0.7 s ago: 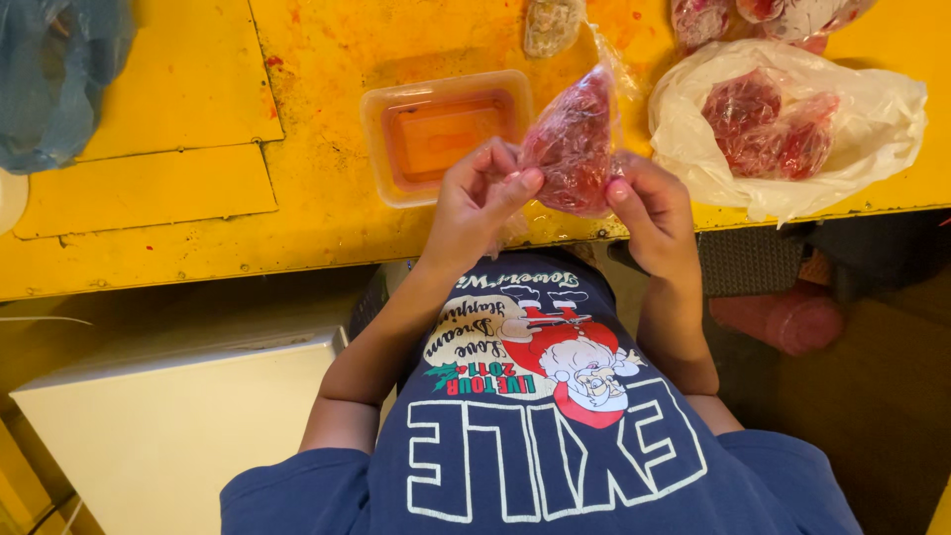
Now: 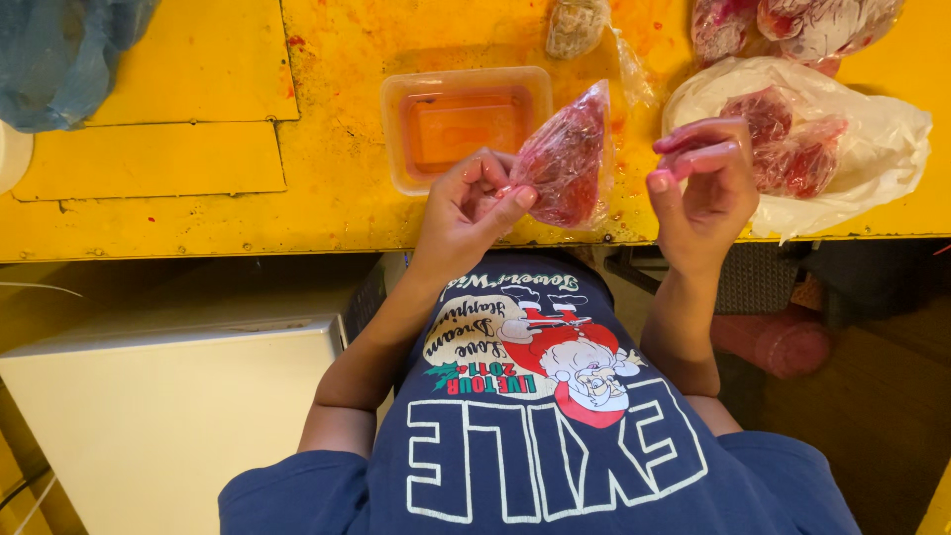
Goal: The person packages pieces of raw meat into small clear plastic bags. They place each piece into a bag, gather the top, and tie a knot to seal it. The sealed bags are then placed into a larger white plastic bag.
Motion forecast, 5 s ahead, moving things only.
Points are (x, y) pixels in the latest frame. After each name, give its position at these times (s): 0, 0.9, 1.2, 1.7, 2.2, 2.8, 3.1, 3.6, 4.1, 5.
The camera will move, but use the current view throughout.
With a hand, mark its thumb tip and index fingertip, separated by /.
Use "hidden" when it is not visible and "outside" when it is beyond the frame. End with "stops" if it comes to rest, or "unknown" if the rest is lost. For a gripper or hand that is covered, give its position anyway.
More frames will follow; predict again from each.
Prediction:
small clear plastic bag of red meat: (566, 160) (540, 156) (536, 156) (544, 162) (574, 168) (582, 170) (584, 196) (581, 208) (577, 207) (510, 161)
left hand: (529, 196)/(505, 198) (507, 191)/(489, 193) (505, 190)/(487, 192) (511, 192)/(493, 196) (540, 215)/(521, 206) (544, 215)/(522, 205) (541, 230)/(514, 232) (550, 235)/(546, 235) (539, 229)/(531, 229) (473, 170)/(458, 172)
right hand: (646, 168)/(664, 173) (670, 141)/(712, 137) (690, 144)/(719, 138) (630, 184)/(676, 96) (548, 244)/(551, 184) (559, 255)/(569, 195) (683, 177)/(674, 129) (583, 244)/(578, 190) (737, 154)/(748, 206) (564, 208)/(589, 122)

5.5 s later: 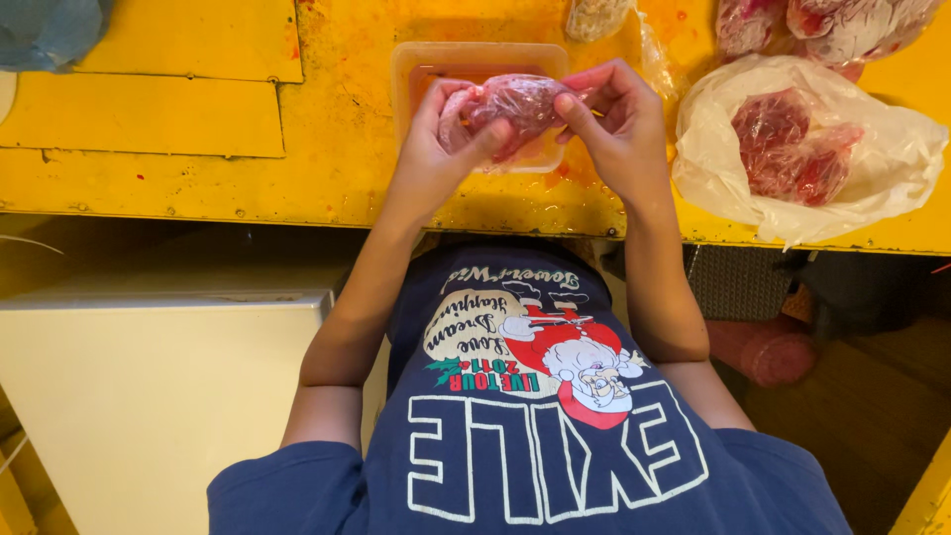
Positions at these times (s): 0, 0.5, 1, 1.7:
small clear plastic bag of red meat: (513, 110) (530, 132) (514, 104) (483, 99)
left hand: (493, 117)/(481, 93) (532, 167)/(513, 109) (502, 126)/(484, 75) (464, 105)/(455, 67)
right hand: (565, 94)/(571, 86) (584, 108)/(579, 111) (564, 95)/(564, 86) (506, 125)/(508, 95)

